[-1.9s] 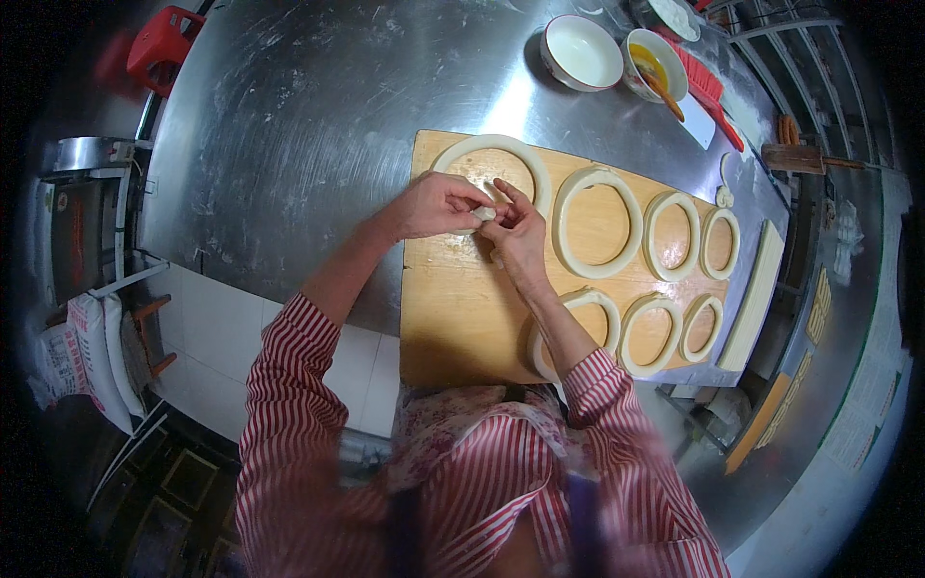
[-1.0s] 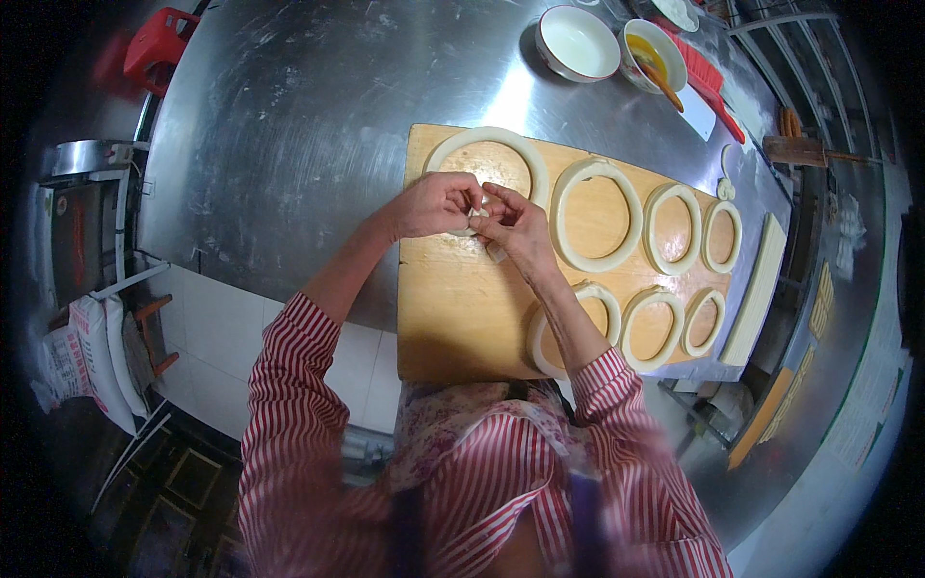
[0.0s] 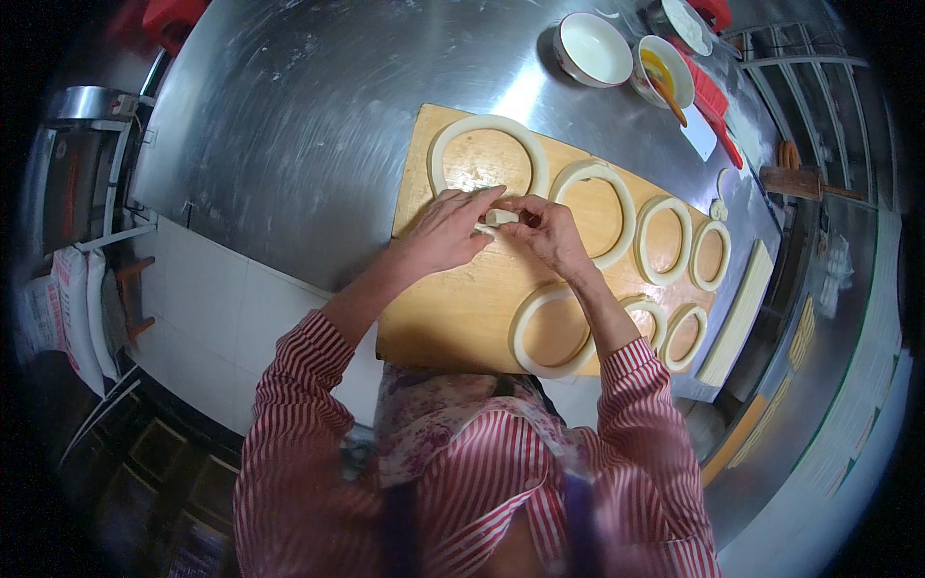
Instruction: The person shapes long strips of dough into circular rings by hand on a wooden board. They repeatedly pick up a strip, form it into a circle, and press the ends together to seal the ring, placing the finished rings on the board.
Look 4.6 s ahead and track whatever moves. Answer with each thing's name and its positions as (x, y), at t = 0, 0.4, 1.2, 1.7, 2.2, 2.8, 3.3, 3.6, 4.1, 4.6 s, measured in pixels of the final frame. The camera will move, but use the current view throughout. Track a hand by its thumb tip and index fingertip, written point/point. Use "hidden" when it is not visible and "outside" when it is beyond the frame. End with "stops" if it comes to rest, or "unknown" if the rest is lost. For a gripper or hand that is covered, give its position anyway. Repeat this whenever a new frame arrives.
left hand: (479, 231)/(500, 186) (481, 229)/(502, 184) (477, 221)/(475, 213) (478, 227)/(479, 218) (465, 226)/(481, 206) (463, 235)/(478, 216) (476, 231)/(478, 217) (477, 230)/(480, 217) (474, 232)/(479, 222) (453, 226)/(489, 193)
right hand: (503, 226)/(502, 209) (509, 220)/(507, 216) (501, 228)/(504, 216) (496, 238)/(496, 218) (486, 236)/(494, 218) (493, 247)/(497, 227) (499, 232)/(502, 218) (497, 234)/(496, 221) (492, 248)/(497, 228) (481, 239)/(488, 228)

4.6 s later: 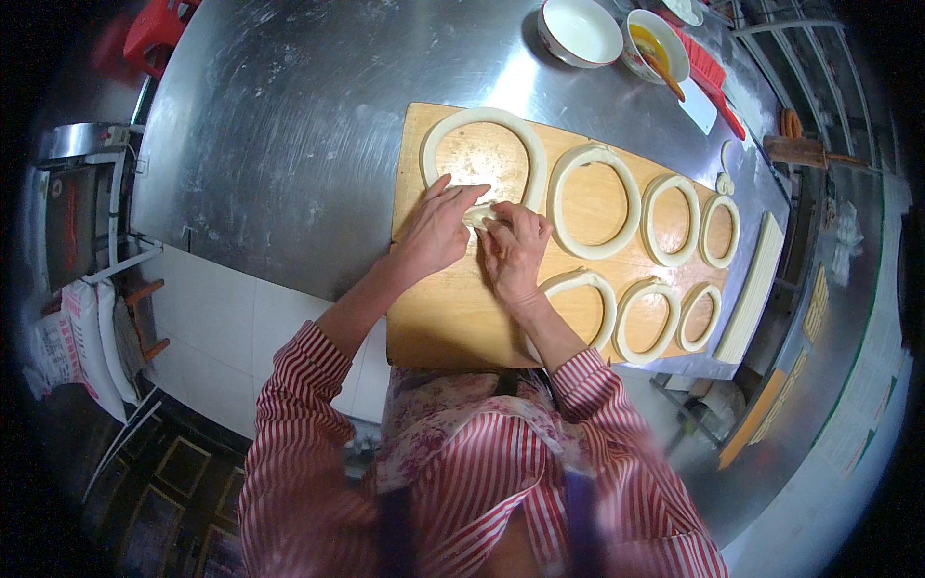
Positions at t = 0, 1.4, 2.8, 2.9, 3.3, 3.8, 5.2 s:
pale dough ring: (484, 163) (482, 170) (471, 187) (467, 188) (475, 180) (474, 177) (476, 188)
left hand: (453, 225)/(486, 187) (484, 226)/(499, 201) (441, 145)/(447, 119) (459, 142)/(463, 112) (462, 143)/(477, 106) (438, 157)/(441, 107) (549, 206)/(566, 169)
right hand: (483, 235)/(489, 223) (522, 261)/(531, 239) (516, 188)/(531, 167) (504, 179)/(519, 158) (505, 153)/(516, 129) (514, 179)/(539, 131) (692, 336)/(708, 326)

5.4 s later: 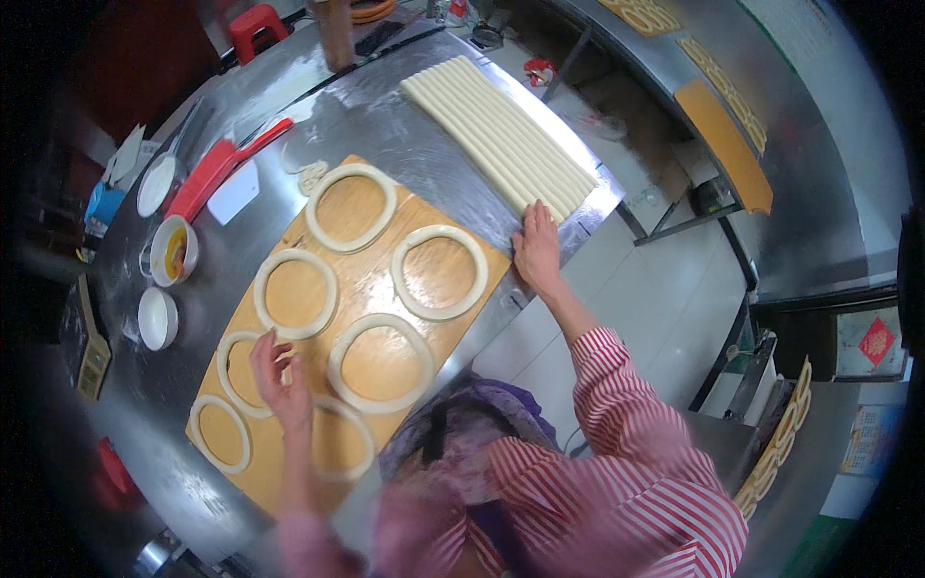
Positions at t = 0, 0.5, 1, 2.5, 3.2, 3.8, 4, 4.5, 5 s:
long pale dough strip: (462, 150) (488, 145) (475, 149) (455, 156) (286, 504) (253, 469) (254, 463) (250, 476) (248, 475)
left hand: (294, 357)/(273, 331) (430, 239)/(441, 207) (438, 182)/(468, 165) (396, 146)/(389, 139) (260, 528)/(254, 524) (296, 488)/(289, 491) (286, 477)/(273, 478) (327, 513)/(318, 502) (311, 491)/(300, 479)
right hand: (520, 238)/(533, 209) (482, 264)/(496, 234) (470, 230)/(478, 199) (535, 221)/(531, 228) (329, 424)/(338, 420) (308, 446)/(311, 433) (296, 435)/(294, 421) (343, 468)/(330, 468) (321, 487)/(309, 467)

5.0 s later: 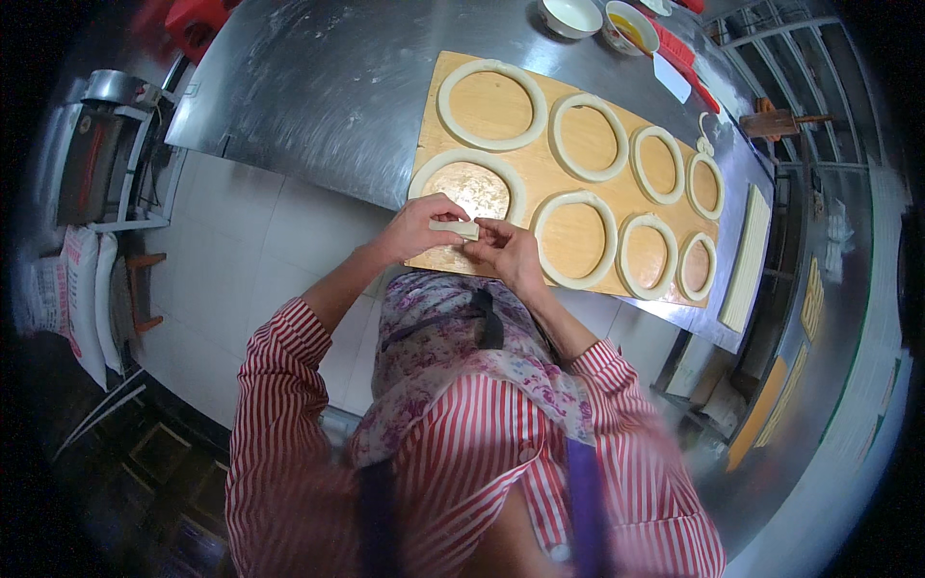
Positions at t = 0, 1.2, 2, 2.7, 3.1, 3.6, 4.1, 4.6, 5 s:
left hand: (458, 242)/(464, 221) (467, 263)/(470, 246) (467, 258)/(475, 237) (470, 246)/(467, 238) (472, 249)/(469, 242) (460, 250)/(468, 228) (456, 268)/(464, 249) (466, 253)/(467, 239) (468, 256)/(471, 245)
right hand: (471, 251)/(478, 225) (497, 256)/(482, 241) (492, 243)/(487, 232) (488, 246)/(489, 239) (483, 250)/(483, 240) (475, 253)/(478, 242) (488, 267)/(486, 248) (486, 252)/(483, 240) (484, 257)/(479, 244)

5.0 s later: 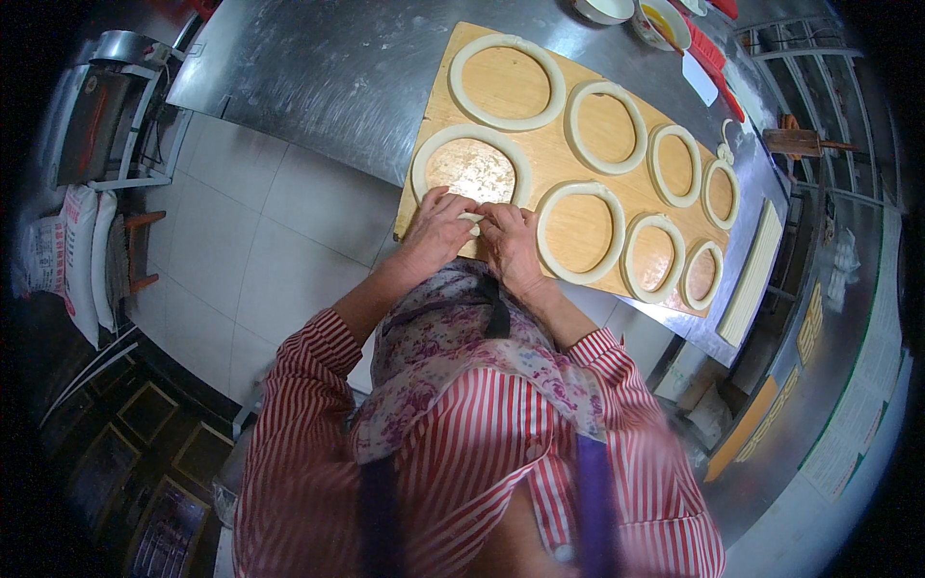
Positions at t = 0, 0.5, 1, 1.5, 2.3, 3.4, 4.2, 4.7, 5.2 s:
pale dough ring: (507, 82) (507, 82) (507, 82) (507, 82) (507, 82) (507, 82) (507, 82) (506, 86) (425, 37)
long pale dough strip: (473, 131) (475, 133) (478, 134) (480, 133) (476, 184) (468, 206) (472, 204) (464, 204) (362, 155)
light wooden board: (594, 179) (594, 179) (594, 179) (594, 179) (594, 179) (594, 179) (594, 179) (593, 179) (517, 143)
left hand: (467, 238)/(471, 226) (452, 241)/(470, 219) (456, 226)/(477, 204) (480, 229)/(481, 214) (436, 161)/(427, 129) (476, 172)/(488, 134) (432, 179)/(426, 138) (388, 208)/(399, 207) (278, 161)/(288, 161)
right hand: (484, 241)/(480, 226) (475, 244)/(477, 231) (474, 248)/(477, 236) (520, 255)/(529, 231) (515, 181)/(528, 170) (507, 192)/(520, 160) (592, 308)/(588, 306) (624, 300)/(614, 300) (585, 306)/(580, 294)

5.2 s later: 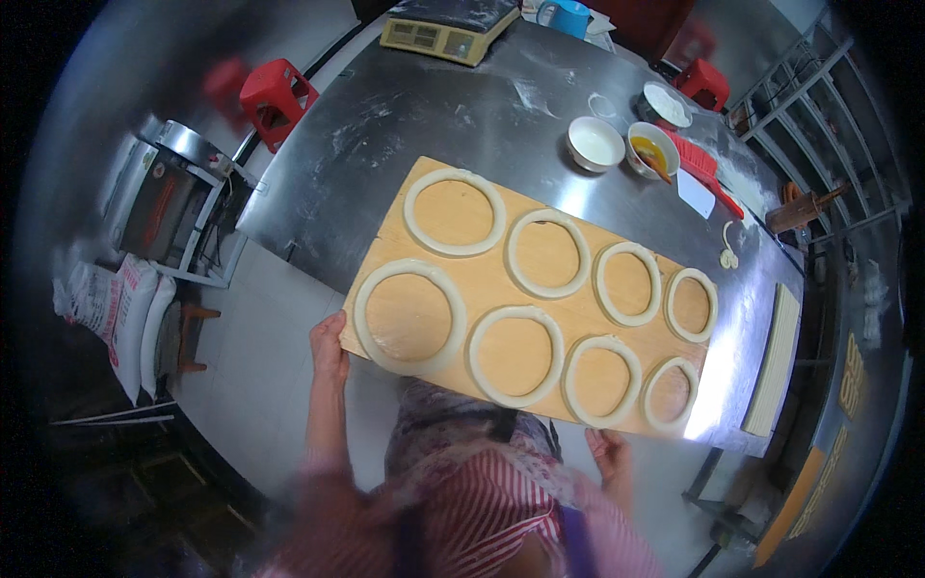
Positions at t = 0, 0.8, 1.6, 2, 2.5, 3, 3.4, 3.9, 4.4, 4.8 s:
pale dough ring: (454, 212) (295, 128) (285, 131) stops
long pale dough strip: (409, 316) (247, 190) (333, 286) stops
light wooden board: (533, 302) (386, 187) (422, 181) stops
orange-yellow wooden board: (791, 506) (791, 506) (791, 506) (791, 506) (791, 506) (795, 501) (802, 497) (832, 474) (829, 453) (788, 463)
left hand: (339, 311)/(347, 311) (210, 209)/(221, 212) (507, 382)/(507, 387) (643, 445)/(639, 440) (734, 467)/(729, 463) (742, 459)/(735, 454) (747, 463)/(742, 458) (798, 442)/(793, 432) (745, 430)/(731, 410) (588, 492)/(591, 474)
right hand: (608, 430)/(604, 419) (375, 301)/(370, 294) (560, 523)/(547, 509) (646, 544)/(639, 528) (737, 537)/(727, 528) (773, 502)/(770, 497) (786, 513)/(786, 509) (825, 528)/(824, 523) (859, 452)/(861, 442) (855, 385)/(850, 375)

